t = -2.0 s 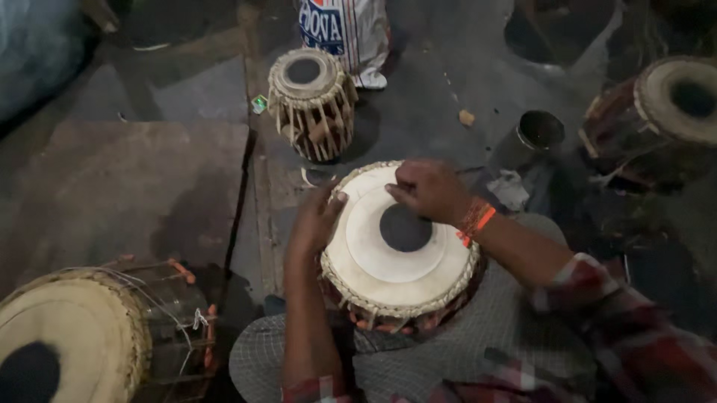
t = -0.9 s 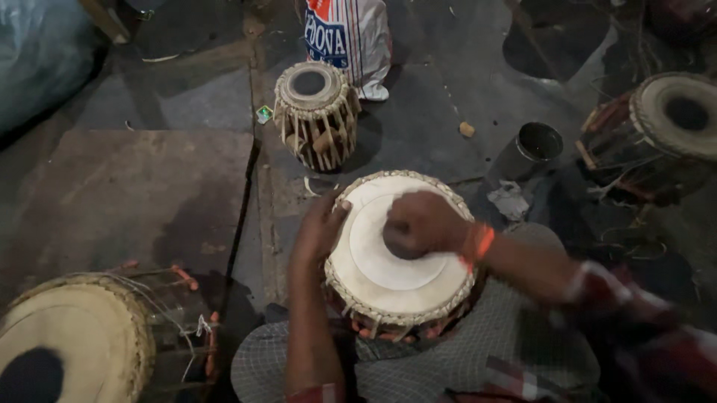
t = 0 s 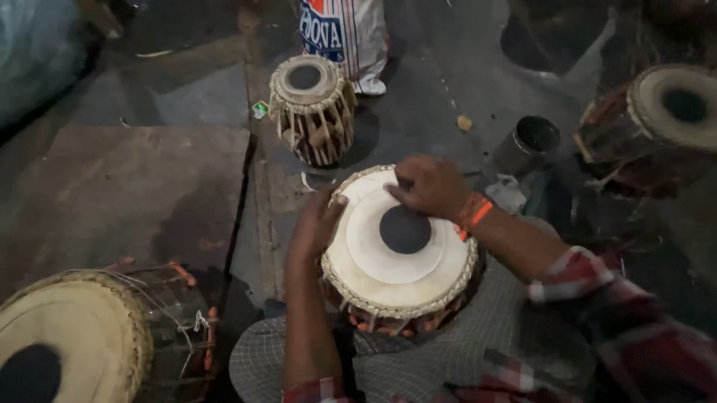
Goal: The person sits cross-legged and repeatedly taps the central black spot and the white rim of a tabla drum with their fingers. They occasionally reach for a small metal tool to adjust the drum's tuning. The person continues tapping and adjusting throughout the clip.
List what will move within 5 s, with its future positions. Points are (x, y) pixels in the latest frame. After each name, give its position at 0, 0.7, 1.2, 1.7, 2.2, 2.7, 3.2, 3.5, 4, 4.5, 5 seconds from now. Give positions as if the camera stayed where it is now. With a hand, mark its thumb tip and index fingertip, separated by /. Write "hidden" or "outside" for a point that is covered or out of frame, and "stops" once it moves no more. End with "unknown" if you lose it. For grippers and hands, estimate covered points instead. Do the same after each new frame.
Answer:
left hand: (344, 200)/(338, 184) (346, 199)/(338, 185) (349, 188)/(349, 175) (359, 194)/(358, 179) (346, 193)/(344, 178) (341, 190)/(338, 177) (344, 185)/(344, 172) stops
right hand: (390, 202)/(408, 197) (391, 286)/(405, 275) (385, 297)/(397, 283) (401, 255)/(412, 247) (387, 237)/(412, 224) (378, 208)/(401, 202) (385, 210)/(401, 204) (383, 235)/(399, 229) (369, 213)/(381, 204) (370, 212)/(388, 204) (373, 211)/(391, 202)

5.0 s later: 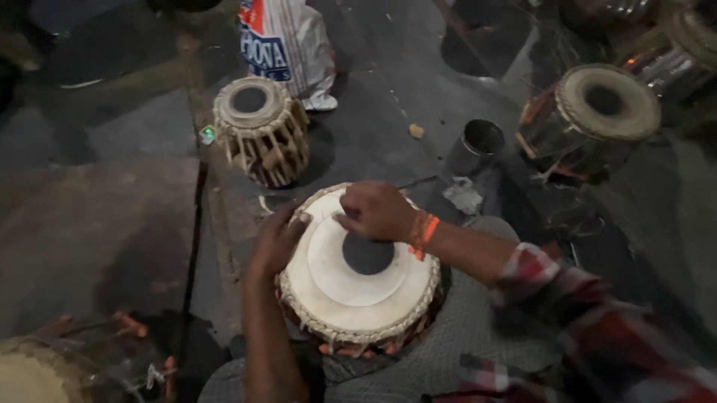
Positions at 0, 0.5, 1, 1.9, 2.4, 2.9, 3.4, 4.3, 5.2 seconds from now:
small white chalk-like piece: hidden hidden hidden hidden (365, 299) (374, 313) (368, 303) (360, 301) (346, 325)
right hand: (341, 240)/(358, 229) (349, 246)/(364, 231) (350, 266)/(366, 253) (352, 281)/(365, 263) (358, 302)/(372, 285) (355, 300)/(372, 287) (352, 295)/(366, 285) (342, 304)/(356, 287) (334, 319)/(343, 305)

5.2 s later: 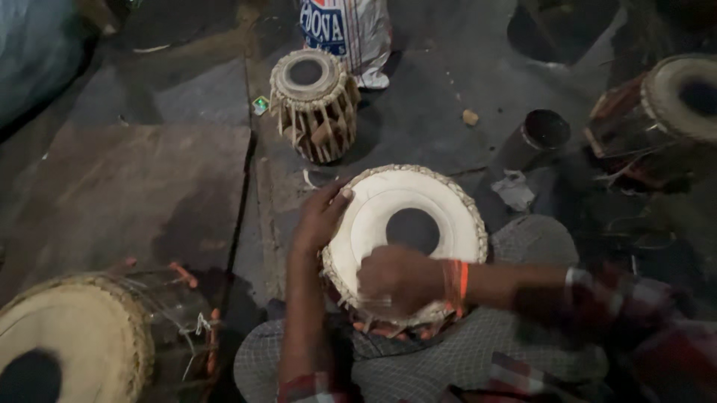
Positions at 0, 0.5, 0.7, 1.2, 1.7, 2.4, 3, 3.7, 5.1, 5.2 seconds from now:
small white chalk-like piece: (379, 301) (371, 285) (364, 207) (366, 233) (364, 261) (363, 245) (363, 231) (365, 220) (367, 216) (368, 256)
right hand: (367, 294)/(378, 281) (356, 283)/(358, 275) (353, 225)/(361, 211) (362, 246)/(374, 230) (355, 270)/(367, 252) (352, 223)/(364, 215) (356, 248)/(370, 232) (353, 230)/(367, 220) (355, 244)/(371, 227) (364, 270)/(372, 249)

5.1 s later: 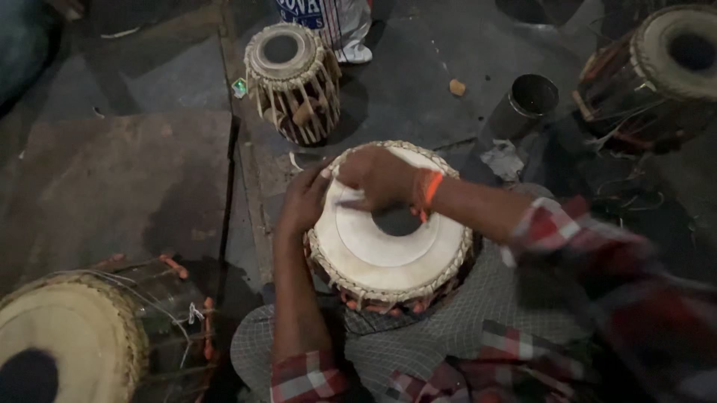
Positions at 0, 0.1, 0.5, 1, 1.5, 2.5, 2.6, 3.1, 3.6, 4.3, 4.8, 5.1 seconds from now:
small white chalk-like piece: (351, 195) (354, 235) (355, 249) (384, 283) (404, 261) hidden hidden hidden (394, 239) (394, 251) (393, 260) (393, 265)
right hand: (340, 224)/(355, 205) (351, 249)/(358, 228) (351, 256)/(360, 236) (374, 278)/(377, 253) (394, 263)/(405, 238) (378, 205)/(400, 191) (383, 206)/(394, 189) (386, 224)/(395, 210) (384, 245)/(396, 230) (380, 212)/(394, 203) (378, 206)/(393, 198) (381, 269)/(390, 250)

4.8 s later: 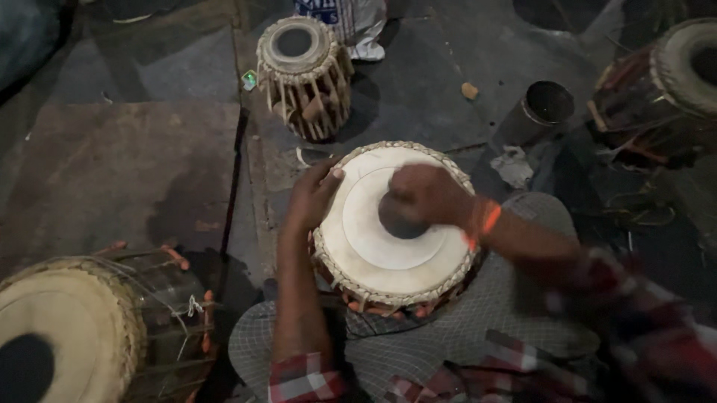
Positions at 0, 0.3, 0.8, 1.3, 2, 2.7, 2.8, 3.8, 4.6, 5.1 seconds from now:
small white chalk-like piece: (397, 265) (396, 271) (401, 258) (401, 252) (400, 243) hidden hidden hidden (399, 185) hidden
right hand: (384, 209)/(400, 202) (384, 273)/(395, 255) (382, 263)/(400, 249) (390, 232)/(402, 221) (386, 249)/(406, 230) (379, 218)/(392, 208) (379, 206)/(395, 197) (386, 235)/(397, 219) (387, 210)/(396, 197) (398, 205)/(394, 199)

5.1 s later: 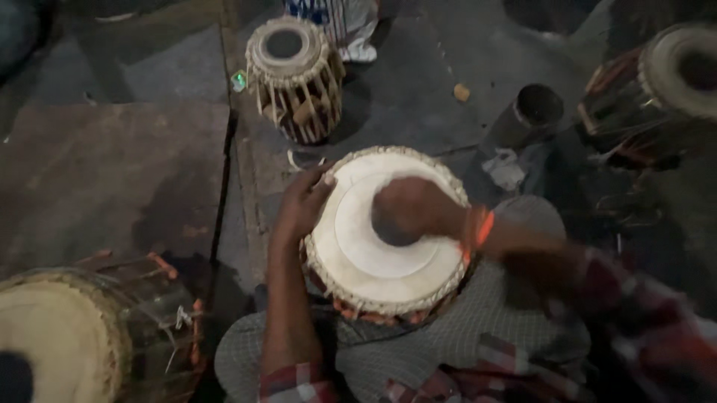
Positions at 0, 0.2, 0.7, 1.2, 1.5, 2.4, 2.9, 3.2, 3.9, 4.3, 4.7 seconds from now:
small white chalk-like piece: hidden hidden hidden hidden hidden hidden hidden (387, 155) (378, 260) hidden hidden
left hand: (332, 177)/(332, 161) (330, 177)/(325, 165) (330, 179)/(328, 167) (329, 177)/(329, 165) (331, 178)/(330, 164) (331, 179)/(333, 165) (325, 179)/(310, 182) (320, 179)/(305, 180) (329, 174)/(326, 170) (327, 177)/(313, 175) (331, 179)/(331, 161)
right hand: (390, 209)/(386, 204) (385, 256)/(380, 254) (373, 242)/(366, 237) (378, 230)/(378, 225) (373, 288)/(386, 279) (384, 202)/(377, 192) (360, 211)/(363, 200) (368, 187)/(368, 178) (374, 267)/(374, 253) (367, 209)/(371, 198) (366, 195)/(378, 186)

